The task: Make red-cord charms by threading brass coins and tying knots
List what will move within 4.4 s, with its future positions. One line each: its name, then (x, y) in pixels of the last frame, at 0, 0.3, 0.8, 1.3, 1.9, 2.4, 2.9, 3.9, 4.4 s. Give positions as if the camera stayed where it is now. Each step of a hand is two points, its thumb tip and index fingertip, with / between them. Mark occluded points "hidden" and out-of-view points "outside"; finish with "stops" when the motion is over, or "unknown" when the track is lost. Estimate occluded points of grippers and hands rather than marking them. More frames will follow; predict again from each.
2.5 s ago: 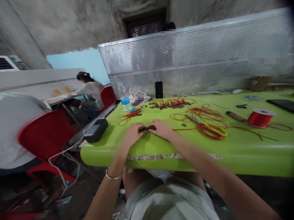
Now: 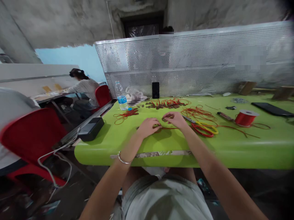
single brass coin: (164, 119) (165, 120) (164, 120) (164, 114) (160, 122) stops
left hand: (161, 127)/(161, 128) (161, 131)/(161, 130) (160, 130)/(161, 131) (159, 124)/(159, 125) (158, 122)/(158, 123) (159, 124)/(159, 123) (155, 122)/(157, 122) stops
right hand: (164, 118)/(163, 118) (164, 119)/(163, 118) (163, 120)/(162, 119) (165, 113)/(165, 111) (162, 122)/(159, 122) (159, 121)/(159, 124) (162, 122)/(158, 120) (160, 123)/(158, 122) (160, 122)/(158, 123)

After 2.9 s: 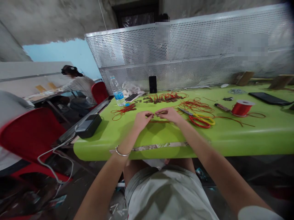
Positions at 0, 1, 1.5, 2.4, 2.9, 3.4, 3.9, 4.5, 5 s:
red cord charm with strung brass coins: (152, 120) (153, 120) (153, 120) (153, 120) (148, 121) stops
left hand: (152, 116)/(154, 116) (154, 116)/(156, 117) (154, 117)/(155, 117) (156, 116)/(155, 118) (152, 122)/(151, 120) (152, 123)/(152, 121) (149, 122)/(150, 117) (150, 123)/(150, 122) (149, 123)/(150, 123)
right hand: (159, 116)/(155, 115) (158, 117)/(156, 116) (157, 117)/(156, 117) (158, 116)/(156, 117) (157, 115)/(157, 115) (157, 113)/(157, 114) (162, 117)/(162, 118) (161, 117)/(159, 117) (161, 119)/(160, 120)

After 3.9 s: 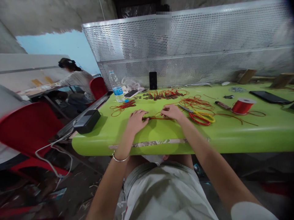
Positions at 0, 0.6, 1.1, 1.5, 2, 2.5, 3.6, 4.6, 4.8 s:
left hand: (148, 119)/(149, 114) (149, 119)/(150, 119) (149, 119)/(149, 119) (148, 119)/(149, 119) (148, 119)/(149, 119) (134, 113)/(136, 108) (140, 119)/(140, 117) (146, 119)/(146, 117) (146, 118)/(147, 117)

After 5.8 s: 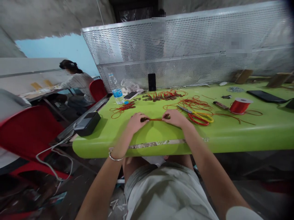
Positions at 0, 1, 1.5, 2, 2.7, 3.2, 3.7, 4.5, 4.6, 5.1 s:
right hand: (163, 119)/(163, 120) (161, 118)/(161, 119) (185, 107)/(183, 107) (177, 109)/(176, 110) (165, 119)/(165, 118) (167, 120)/(166, 121) (167, 124)/(167, 124) (202, 138)/(198, 130) (212, 140)/(206, 131) (236, 137)/(234, 134)

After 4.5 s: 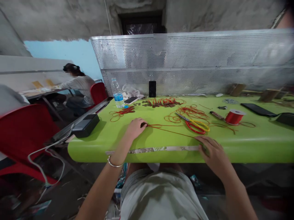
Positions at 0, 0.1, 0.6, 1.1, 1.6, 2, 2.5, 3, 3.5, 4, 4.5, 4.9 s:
left hand: (146, 124)/(147, 125) (146, 124)/(147, 125) (146, 124)/(147, 125) (145, 131)/(147, 126) (144, 126)/(146, 124) (156, 132)/(157, 128) (150, 119)/(150, 119) (144, 121)/(144, 123) (143, 123)/(143, 124) (150, 123)/(151, 123) (143, 124)/(144, 125) (143, 121)/(144, 123)
right hand: (199, 146)/(195, 138) (209, 149)/(203, 139) (232, 147)/(230, 144) (216, 136)/(215, 131) (176, 136)/(176, 138) (165, 117)/(162, 117) (165, 123)/(161, 122) (170, 125)/(168, 127) (164, 125)/(162, 124) (163, 127)/(163, 128) (157, 122)/(154, 124) (153, 129)/(152, 129)

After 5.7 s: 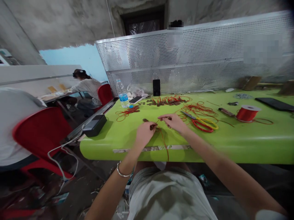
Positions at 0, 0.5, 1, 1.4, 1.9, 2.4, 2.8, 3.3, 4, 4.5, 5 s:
red cord charm with strung brass coins: (148, 122) (151, 122) (151, 124) (149, 123) (149, 123) (149, 123) (161, 125) (162, 125) (156, 125) (157, 124) (154, 125)
left hand: (155, 127)/(158, 126) (151, 124)/(156, 127) (153, 123)/(154, 128) (150, 128)/(150, 130) (153, 132)/(155, 131) (155, 130)/(154, 131) (156, 125)/(156, 128) (157, 125)/(158, 127) (156, 124)/(156, 123) (154, 125)/(156, 125) (153, 129)/(155, 126)
right hand: (163, 119)/(157, 120) (158, 129)/(153, 128) (158, 125)/(155, 125) (161, 125)/(156, 125) (162, 125)/(156, 126) (164, 124)/(161, 124) (168, 124)/(162, 125) (166, 125)/(163, 125) (163, 133)/(157, 129) (163, 128)/(157, 128) (162, 125)/(158, 124)

